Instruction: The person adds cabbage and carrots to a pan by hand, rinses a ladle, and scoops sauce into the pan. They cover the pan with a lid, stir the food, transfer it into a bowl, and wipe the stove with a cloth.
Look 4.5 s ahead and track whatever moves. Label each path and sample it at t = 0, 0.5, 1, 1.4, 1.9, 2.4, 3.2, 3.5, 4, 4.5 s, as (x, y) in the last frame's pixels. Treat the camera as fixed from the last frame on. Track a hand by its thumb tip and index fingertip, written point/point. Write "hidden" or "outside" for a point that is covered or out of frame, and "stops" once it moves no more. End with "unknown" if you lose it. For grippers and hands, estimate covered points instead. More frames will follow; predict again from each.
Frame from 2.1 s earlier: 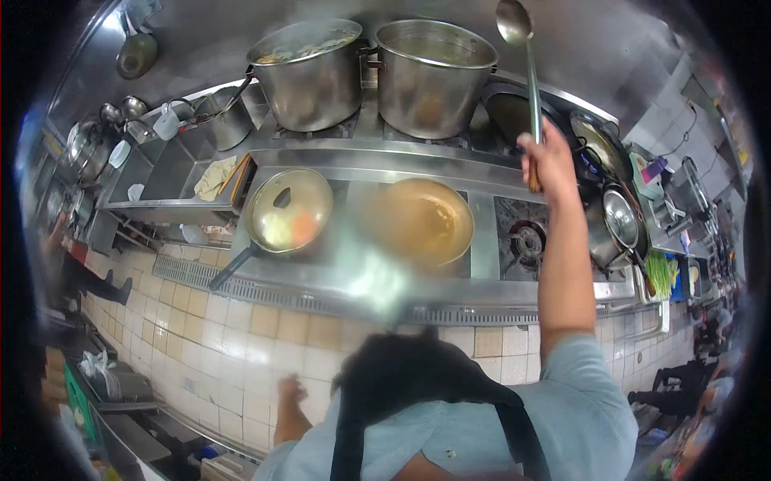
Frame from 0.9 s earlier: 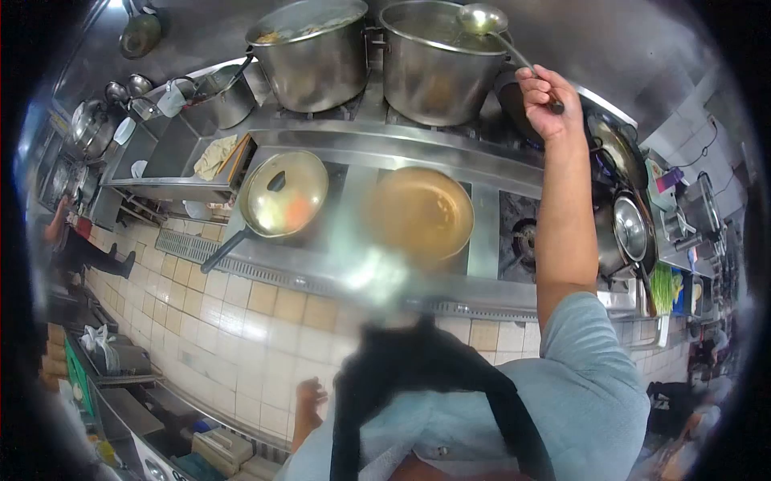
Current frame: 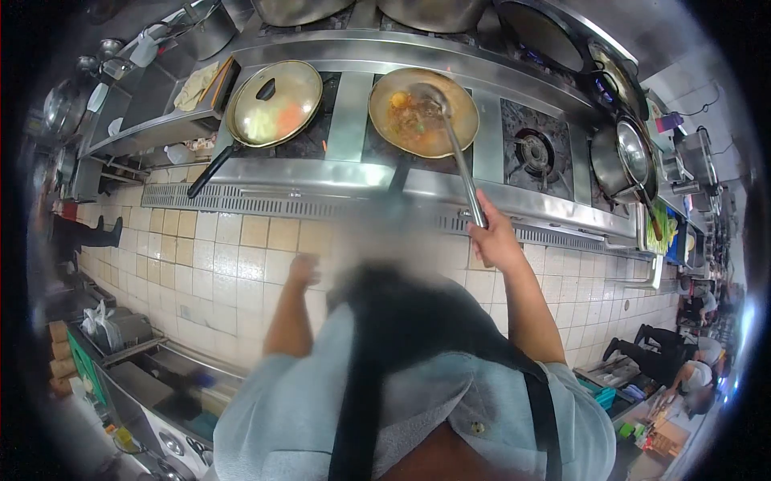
long-handled steel ladle: (458, 154) (471, 179) (453, 156) (443, 151) (490, 371) outside outside outside (201, 237) (156, 122)
left hand: (319, 254)/(317, 254) (391, 192)/(397, 191) (400, 203)/(400, 198) (375, 189)/(382, 196) (316, 242)/(313, 242) (353, 307)/(350, 304) (324, 284)/(326, 278) (271, 271)/(269, 267) (176, 216)/(179, 213) (137, 130)/(143, 128)
right hand: (473, 224)/(480, 192) (495, 255)/(499, 220) (465, 228)/(473, 196) (434, 248)/(449, 227) (404, 402)/(427, 395) outside outside outside (179, 297)/(209, 288) (148, 175)/(161, 149)

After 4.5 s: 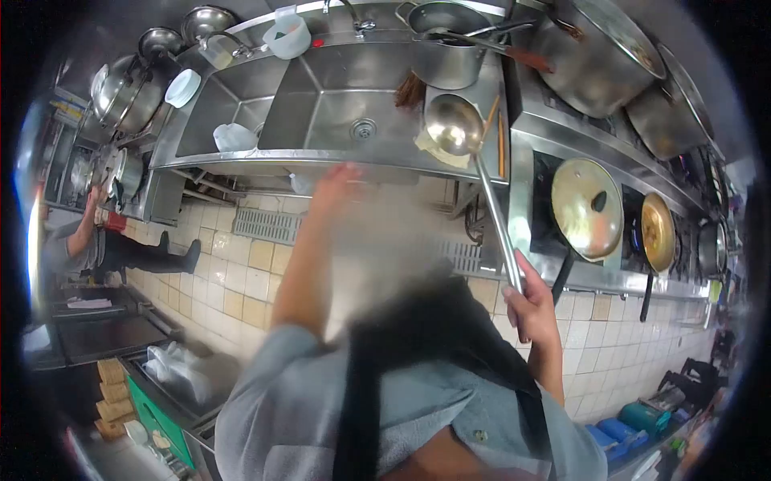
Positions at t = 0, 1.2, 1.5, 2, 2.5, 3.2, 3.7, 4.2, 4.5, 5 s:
long-handled steel ladle: (490, 198) (412, 117) (395, 97) (342, 70) (374, 90) (440, 167) (504, 382) outside outside outside
left hand: (349, 166)/(351, 162) (374, 26)/(381, 32) (349, 66)/(354, 67) (347, 55)/(348, 53) (375, 33)/(376, 36) (371, 21)/(381, 28) (412, 98)/(414, 103) (426, 252)/(419, 252) (485, 302)/(479, 297) (525, 321)/(528, 316)
right hand: (507, 290)/(517, 252) (390, 170)/(416, 155) (388, 145)/(404, 125) (346, 87)/(361, 89) (368, 119)/(386, 120) (397, 226)/(422, 214) (443, 435)/(470, 410) outside outside outside

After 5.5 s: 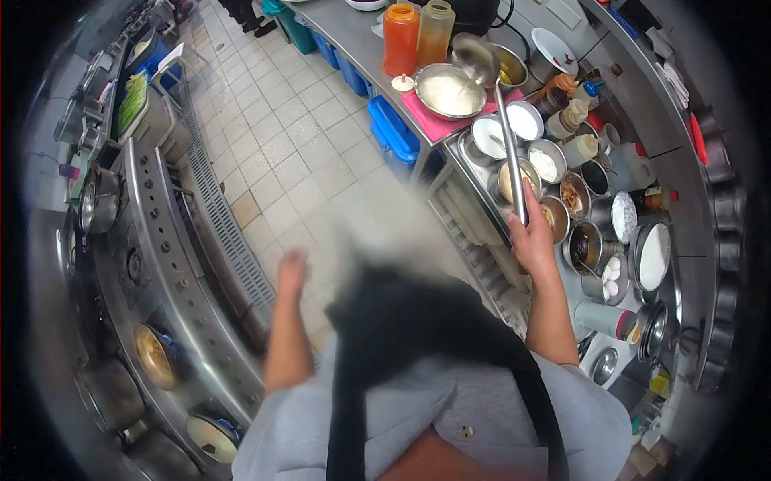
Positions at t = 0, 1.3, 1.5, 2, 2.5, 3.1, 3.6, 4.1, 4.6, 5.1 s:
long-handled steel ladle: (507, 135) (477, 146) (480, 149) (479, 147) (479, 148) (490, 141) (485, 144) (486, 147) (492, 146) (479, 146)
left hand: (304, 249)/(302, 249) (429, 102)/(433, 107) (427, 102)/(431, 105) (431, 103)/(428, 106) (431, 106)/(428, 110) (431, 104)/(430, 107) (434, 108)/(429, 105) stops
right hand: (513, 214)/(525, 181) (476, 211)/(491, 187) (484, 218)/(499, 190) (475, 202)/(491, 184) (482, 204)/(492, 186) (490, 208)/(506, 182) (496, 196)/(498, 178) (503, 199)/(500, 180) (501, 212)/(509, 187) (489, 196)/(492, 176)

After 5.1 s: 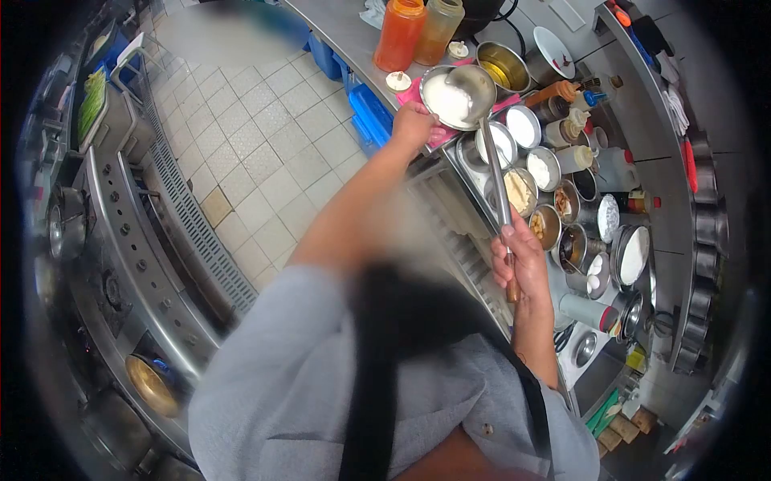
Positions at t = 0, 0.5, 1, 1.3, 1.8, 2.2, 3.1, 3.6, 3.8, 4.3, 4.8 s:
long-handled steel ladle: (496, 171) (516, 163) (497, 168) (504, 170) (533, 170) (517, 172) (527, 174) (519, 178) (523, 182) (517, 184) (508, 189)
left hand: (438, 114)/(428, 109) (417, 120)/(413, 118) (282, 267)/(276, 257) (289, 309)/(286, 306) (303, 332)/(300, 331) (295, 344)/(294, 343) (337, 368)/(328, 364) (336, 370)/(332, 368) (340, 373)/(335, 372) (331, 374)/(323, 369) (324, 375)/(325, 375)
right hand: (506, 227)/(505, 200) (518, 241)/(523, 210) (497, 230)/(510, 202) (514, 217)/(508, 197) (547, 216)/(535, 193) (518, 225)/(524, 194) (532, 227)/(534, 195) (531, 219)/(526, 192) (539, 219)/(531, 192) (527, 218)/(519, 196) (534, 228)/(523, 209)

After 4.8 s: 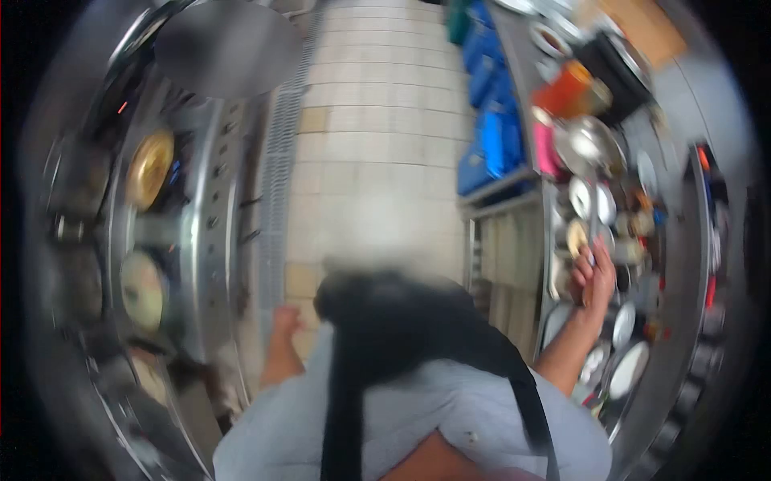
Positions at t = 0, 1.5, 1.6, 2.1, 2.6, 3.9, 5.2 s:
long-handled steel ladle: (593, 202) (163, 139) (164, 132) (166, 141) (160, 137) (154, 118) (164, 14)
left hand: (298, 303)/(297, 305) (345, 292)/(344, 295) (350, 303)/(349, 305) (272, 295)/(267, 296) (164, 195)/(174, 187) (181, 154)/(186, 160) (274, 257)/(281, 264)
right hand: (598, 239)/(594, 228) (181, 132)/(182, 128) (184, 132)/(182, 125) (189, 134)/(183, 130) (194, 104)/(175, 110) (183, 86)/(168, 94) (168, 17)/(171, 13)

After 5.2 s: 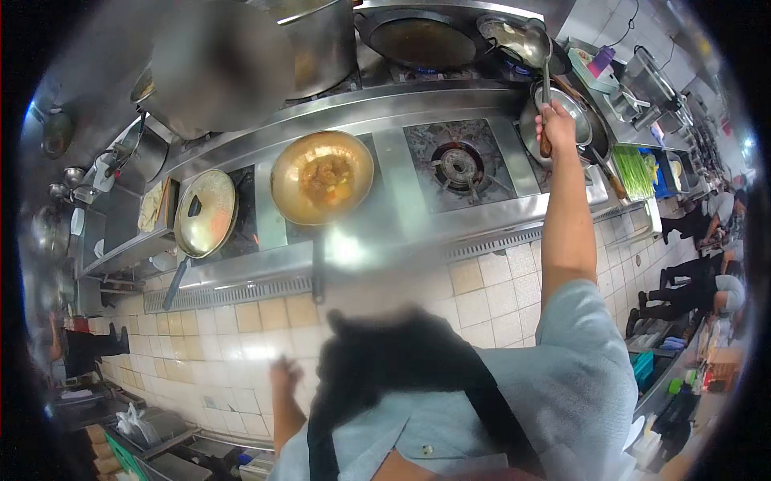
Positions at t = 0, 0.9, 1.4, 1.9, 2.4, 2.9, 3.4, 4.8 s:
long-handled steel ladle: (546, 87) (551, 84) (473, 136) (371, 213) (344, 230) (375, 225) (392, 236) (590, 375)
golden frying pan with black handle: (322, 178) (322, 178) (322, 178) (322, 178) (322, 178) (322, 179) (327, 179) (584, 308)
left hand: (287, 351)/(287, 351) (301, 377)/(301, 373) (305, 370)/(307, 371) (289, 371)/(291, 367) (282, 353)/(282, 350) (321, 273)/(328, 267) (341, 258)/(337, 266) (541, 359)/(534, 360)
right hand: (542, 102)/(550, 96) (554, 91)/(549, 92) (507, 166)/(493, 152) (386, 254)/(391, 228) (364, 273)/(368, 245) (411, 283)/(411, 249) (416, 294)/(418, 260) (561, 413)/(572, 398)

